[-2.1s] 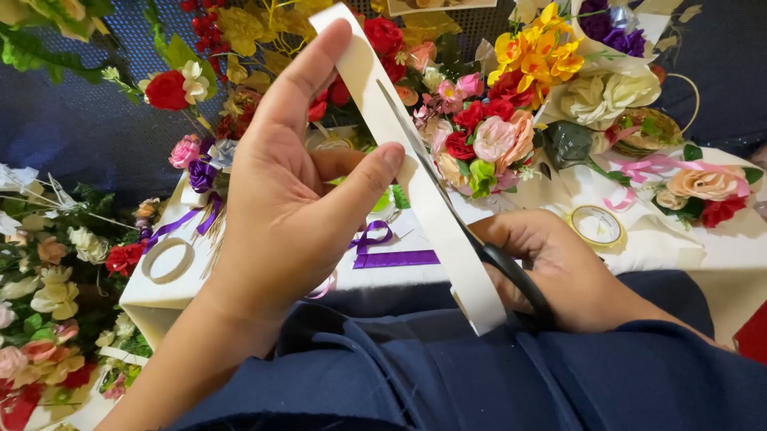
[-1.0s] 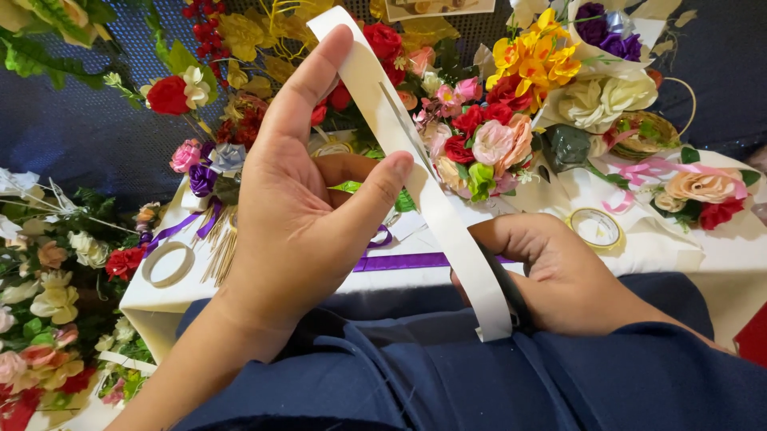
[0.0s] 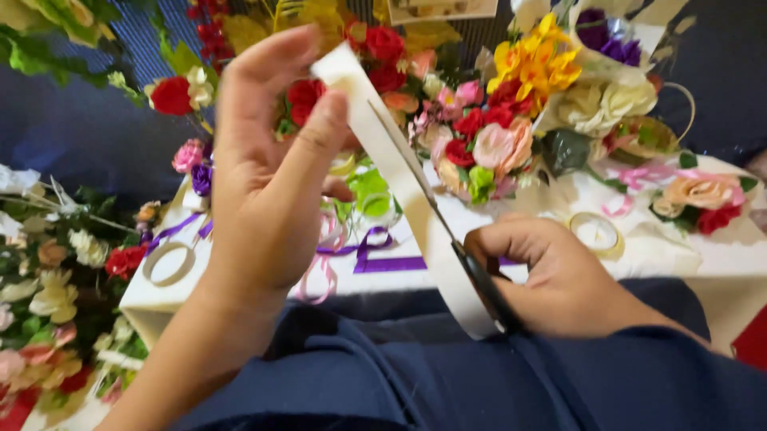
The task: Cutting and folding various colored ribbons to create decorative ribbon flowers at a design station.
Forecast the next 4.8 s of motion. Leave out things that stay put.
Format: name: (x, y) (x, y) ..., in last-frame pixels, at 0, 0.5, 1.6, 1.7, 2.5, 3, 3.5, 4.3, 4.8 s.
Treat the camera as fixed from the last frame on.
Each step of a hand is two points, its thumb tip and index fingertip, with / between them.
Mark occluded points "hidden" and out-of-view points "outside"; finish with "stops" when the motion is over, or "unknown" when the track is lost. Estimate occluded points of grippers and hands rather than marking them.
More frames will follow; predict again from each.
black-handled scissors: (448, 233) (447, 237) (469, 235) (469, 228) (452, 220) (466, 216) (468, 225) (449, 231) (462, 217)
white double-sided tape strip: (405, 186) (404, 192) (412, 174) (412, 175) (399, 189) (436, 193) (433, 191) (396, 162) (414, 170)
left hand: (335, 103)/(310, 42) (354, 126)/(339, 54) (386, 141)/(327, 21) (388, 143)/(323, 18) (374, 156)/(315, 20) (420, 170)/(373, 45) (415, 170)/(367, 46) (384, 143)/(349, 37) (393, 141)/(346, 24)
right hand: (466, 271)/(475, 294) (467, 280)/(489, 302) (466, 284)/(464, 297) (470, 279)/(486, 311) (501, 289)/(490, 297) (461, 268)/(463, 286) (458, 274)/(438, 256) (454, 280)/(486, 298) (506, 276)/(492, 314)

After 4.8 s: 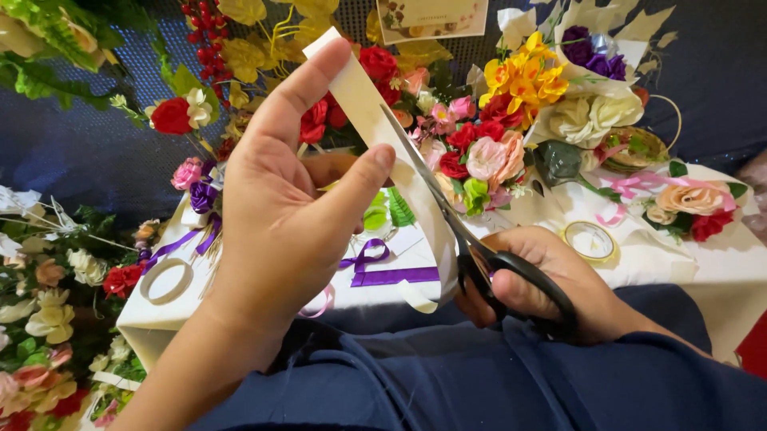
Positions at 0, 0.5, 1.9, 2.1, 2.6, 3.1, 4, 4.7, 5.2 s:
black-handled scissors: (455, 224) (454, 227) (467, 233) (469, 236) (465, 231) (463, 231) (450, 240) (449, 242) (513, 217)
white double-sided tape strip: (407, 180) (372, 152) (430, 190) (432, 192) (427, 185) (419, 183) (402, 184) (345, 152) (358, 165)
left hand: (387, 152)/(340, 44) (351, 130)/(297, 26) (424, 179)/(377, 67) (423, 178)/(376, 66) (418, 172)/(372, 62) (383, 139)/(333, 22) (387, 151)/(366, 72) (321, 109)/(277, 22) (332, 120)/(290, 30)
right hand: (497, 279)/(488, 319) (505, 286)/(492, 324) (487, 276)/(481, 307) (478, 279)/(481, 305) (476, 275)/(486, 308) (472, 276)/(488, 309) (453, 294)/(493, 306) (474, 299)/(488, 320) (611, 256)/(564, 334)

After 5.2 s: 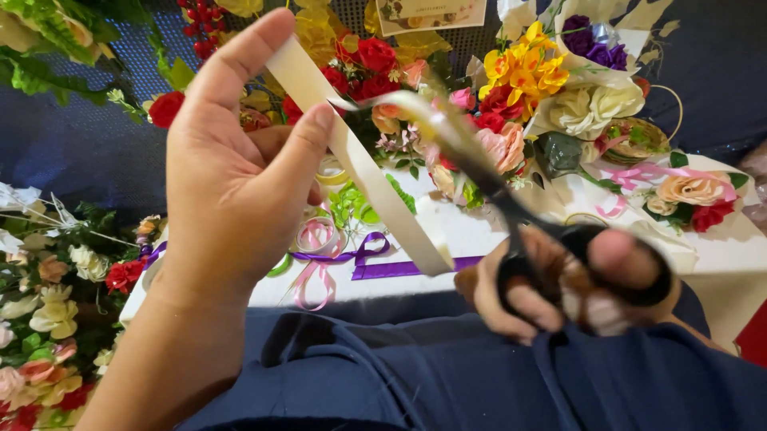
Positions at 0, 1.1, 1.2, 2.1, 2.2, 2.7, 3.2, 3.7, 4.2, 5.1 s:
black-handled scissors: (508, 206) (484, 242) (506, 234) (508, 193) (489, 202) (455, 215) (453, 210) (456, 218) (456, 215) (448, 216)
white double-sided tape strip: (354, 156) (253, 126) (251, 126) (350, 167) (359, 170) (404, 192) (421, 183) (422, 197) stops
left hand: (327, 110)/(283, 19) (216, 95)/(151, 30) (216, 97)/(153, 32) (320, 150)/(313, 62) (334, 160)/(328, 71) (393, 191)/(385, 89) (414, 191)/(380, 78) (391, 145)/(391, 163) (390, 139)/(378, 160) (383, 132)/(372, 150)
right hand: (605, 243)/(560, 323) (514, 250)/(540, 282) (525, 245)/(550, 283) (599, 200)/(564, 302) (579, 207)/(550, 306) (499, 232)/(490, 311) (474, 245)/(466, 302) (469, 254)/(469, 297) (464, 253)/(474, 296) (458, 255)/(470, 297)

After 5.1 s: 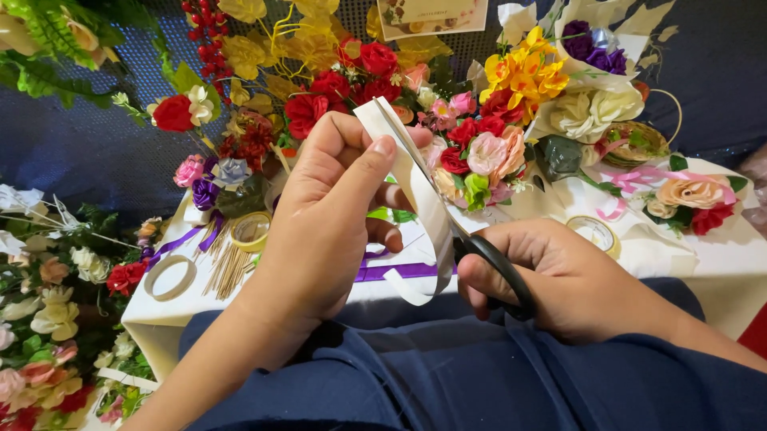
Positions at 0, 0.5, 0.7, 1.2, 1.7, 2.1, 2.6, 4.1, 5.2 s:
black-handled scissors: (453, 224) (458, 223) (456, 221) (456, 217) (462, 216) (461, 218) (527, 204) hidden (491, 237)
white double-sided tape strip: (425, 204) (427, 206) (422, 197) (412, 209) (430, 208) (430, 208) (361, 159) (383, 182) (243, 166)
white double-sided tape strip: hidden hidden hidden hidden hidden hidden hidden (430, 246) (523, 98)
left hand: (388, 140)/(378, 158) (388, 137)/(374, 154) (382, 138)/(373, 144) (386, 153)/(385, 172) (412, 160)/(405, 175) (408, 159)/(401, 176) (304, 115)/(314, 126) (370, 179)/(364, 158) (278, 206)/(262, 161)
right hand: (463, 264)/(475, 306) (478, 259)/(479, 309) (478, 258)/(479, 305) (489, 255)/(477, 312) (478, 253)/(478, 302) (474, 252)/(481, 302) (530, 258)/(461, 245) (457, 236)/(448, 234) (563, 98)/(559, 94)

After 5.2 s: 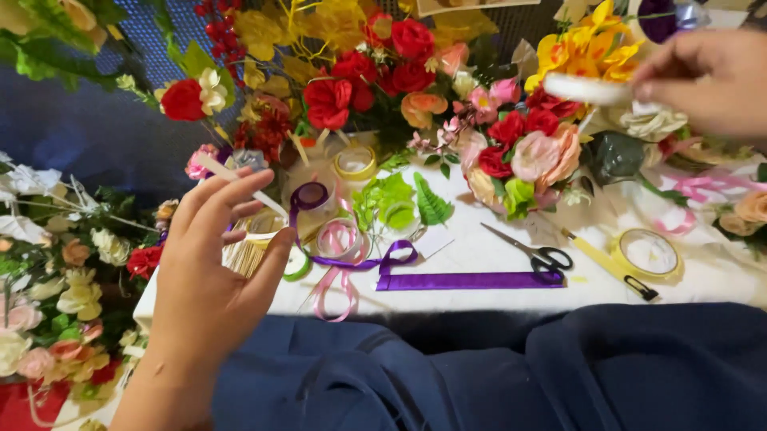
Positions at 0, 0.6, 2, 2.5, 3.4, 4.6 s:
white double-sided tape strip: (246, 187) (255, 200) (461, 295) (465, 311) (472, 298) (474, 295)
white double-sided tape strip: (587, 90) (510, 113) (542, 128) stops
left hand: (288, 234)/(268, 178) (284, 239)/(266, 185) (391, 283)/(383, 282) (386, 290)/(383, 290) (392, 294)/(391, 296) (389, 293)/(385, 296)
right hand: (640, 90)/(635, 85) (544, 118)/(545, 117) (538, 307)/(535, 305) (548, 311)/(545, 313) (552, 292)/(555, 292) (559, 288)/(564, 292)

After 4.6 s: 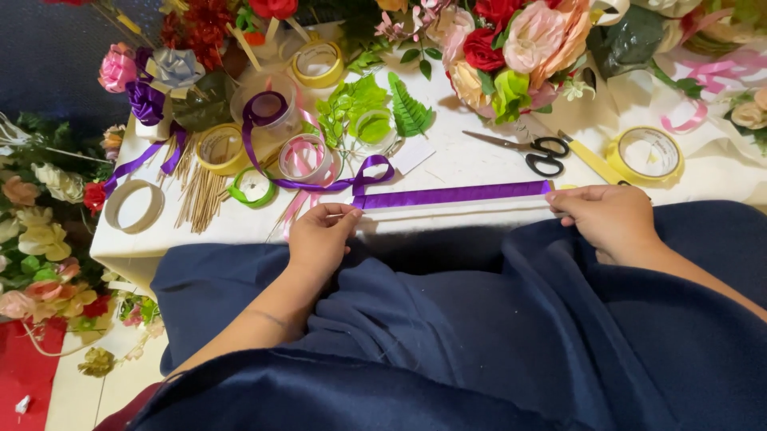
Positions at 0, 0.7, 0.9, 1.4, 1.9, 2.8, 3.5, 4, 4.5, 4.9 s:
left hand: (358, 211)/(354, 215) (353, 207)/(324, 206) stops

